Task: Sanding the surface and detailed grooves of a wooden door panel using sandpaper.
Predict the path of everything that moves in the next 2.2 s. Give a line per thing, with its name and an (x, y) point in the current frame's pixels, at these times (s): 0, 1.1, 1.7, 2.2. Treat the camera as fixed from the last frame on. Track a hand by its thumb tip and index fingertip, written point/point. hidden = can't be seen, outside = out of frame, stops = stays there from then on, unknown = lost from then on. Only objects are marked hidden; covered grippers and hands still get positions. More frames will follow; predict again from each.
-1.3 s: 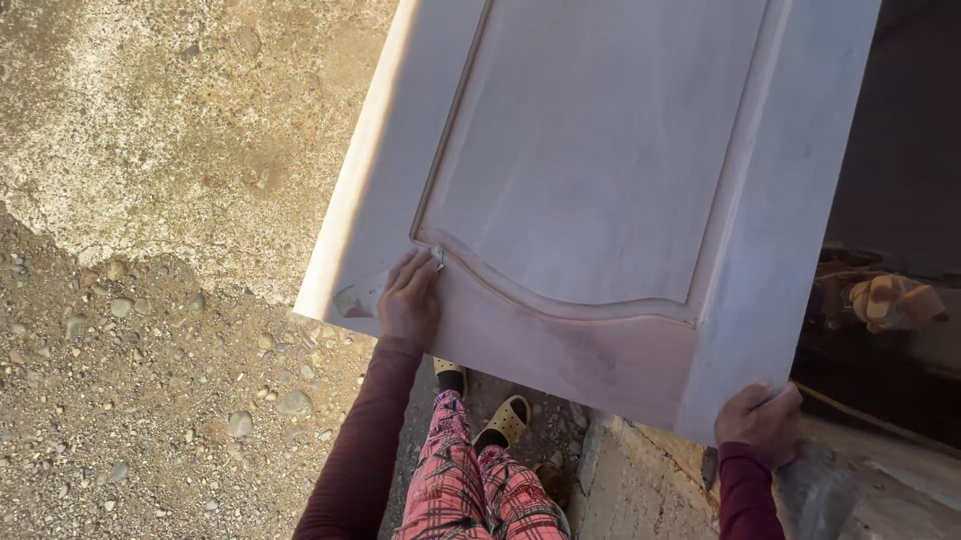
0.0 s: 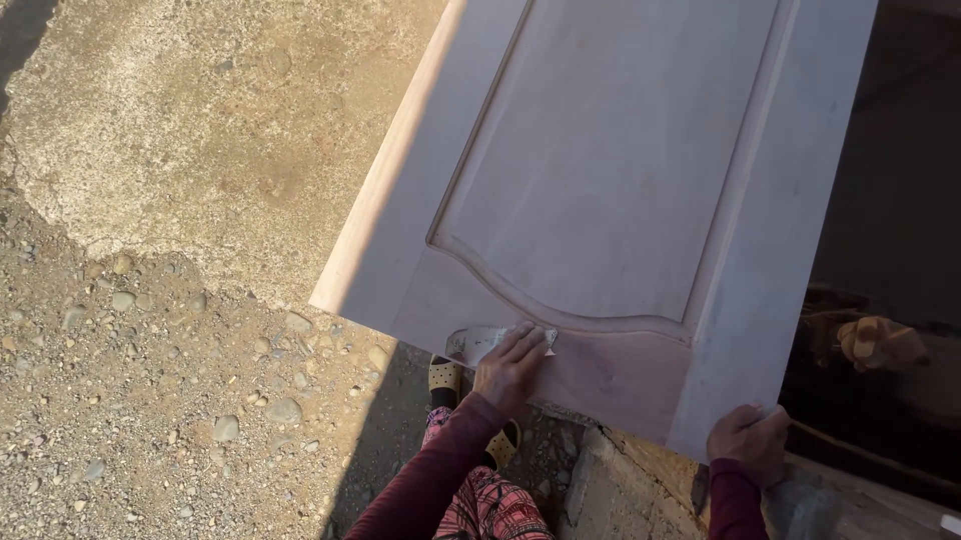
worn piece of sandpaper: (499, 343) (479, 375) (527, 388) (489, 384)
left hand: (525, 356)/(539, 330) (498, 392)/(521, 377) (537, 426)/(569, 411) (518, 413)/(534, 403)
right hand: (758, 403)/(786, 404) (751, 407)/(779, 406) (685, 433)/(732, 418) (639, 410)/(688, 403)

